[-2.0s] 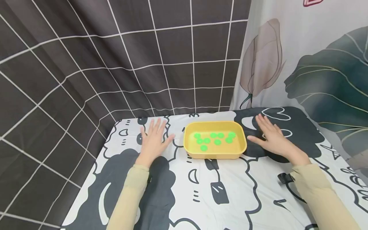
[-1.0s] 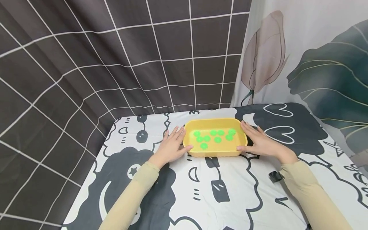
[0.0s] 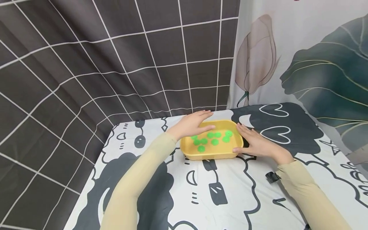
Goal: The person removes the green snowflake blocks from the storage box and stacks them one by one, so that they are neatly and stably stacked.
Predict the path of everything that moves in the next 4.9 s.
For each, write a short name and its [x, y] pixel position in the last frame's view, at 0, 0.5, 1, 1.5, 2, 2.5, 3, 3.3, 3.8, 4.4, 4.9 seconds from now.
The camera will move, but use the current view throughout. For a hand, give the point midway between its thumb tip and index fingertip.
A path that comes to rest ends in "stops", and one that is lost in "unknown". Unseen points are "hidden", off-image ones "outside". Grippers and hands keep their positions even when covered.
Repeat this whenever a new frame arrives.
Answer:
green snowflake block: [229, 134] [229, 134] [229, 134] [229, 134] [230, 138] [230, 140] [230, 139] [231, 134] [220, 122] [175, 115] [163, 125]
left hand: [217, 121] [232, 123] [233, 130] [233, 138] [233, 139] [233, 142] [234, 140] [234, 133] [223, 120] [177, 113] [163, 123]

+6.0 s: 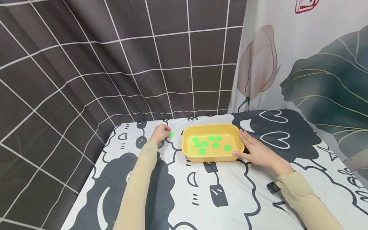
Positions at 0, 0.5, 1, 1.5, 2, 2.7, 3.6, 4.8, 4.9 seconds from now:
left hand: [172, 133] [172, 134] [171, 130] [182, 121] [206, 113] [231, 135] [233, 145] stops

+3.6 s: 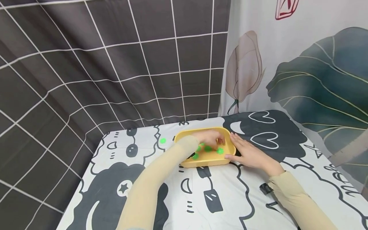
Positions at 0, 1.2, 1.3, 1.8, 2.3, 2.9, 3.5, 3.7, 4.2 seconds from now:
green snowflake block: [220, 151] [220, 149] [221, 148] [220, 137] [209, 129] [177, 120] [163, 126] [162, 129] [161, 136]
left hand: [224, 148] [223, 150] [223, 148] [224, 137] [212, 127] [178, 118] [164, 124] [163, 127] [160, 134]

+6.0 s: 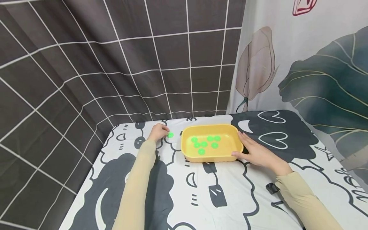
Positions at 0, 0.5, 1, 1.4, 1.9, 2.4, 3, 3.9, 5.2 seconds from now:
green snowflake block: [217, 138] [217, 138] [217, 138] [217, 138] [217, 138] [217, 138] [217, 138] [223, 142] [229, 142]
left hand: [170, 133] [170, 126] [188, 118] [206, 115] [223, 123] [227, 132] [222, 137] [226, 143] [231, 139]

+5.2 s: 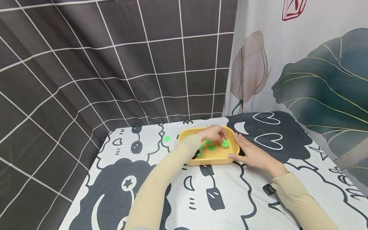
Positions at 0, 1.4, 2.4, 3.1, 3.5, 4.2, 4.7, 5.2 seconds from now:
green snowflake block: [225, 144] [201, 124] [180, 122] [168, 129] [166, 133] [166, 137] stops
left hand: [227, 141] [203, 120] [181, 119] [169, 126] [166, 131] [166, 135] stops

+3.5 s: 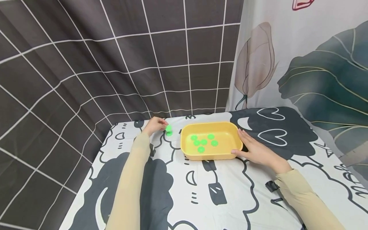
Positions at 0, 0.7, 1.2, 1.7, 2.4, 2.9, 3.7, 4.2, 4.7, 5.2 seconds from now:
left hand: [168, 126] [169, 130] [169, 130] [170, 129] [174, 134] [174, 134] [174, 134] [175, 123] [195, 120] [212, 123]

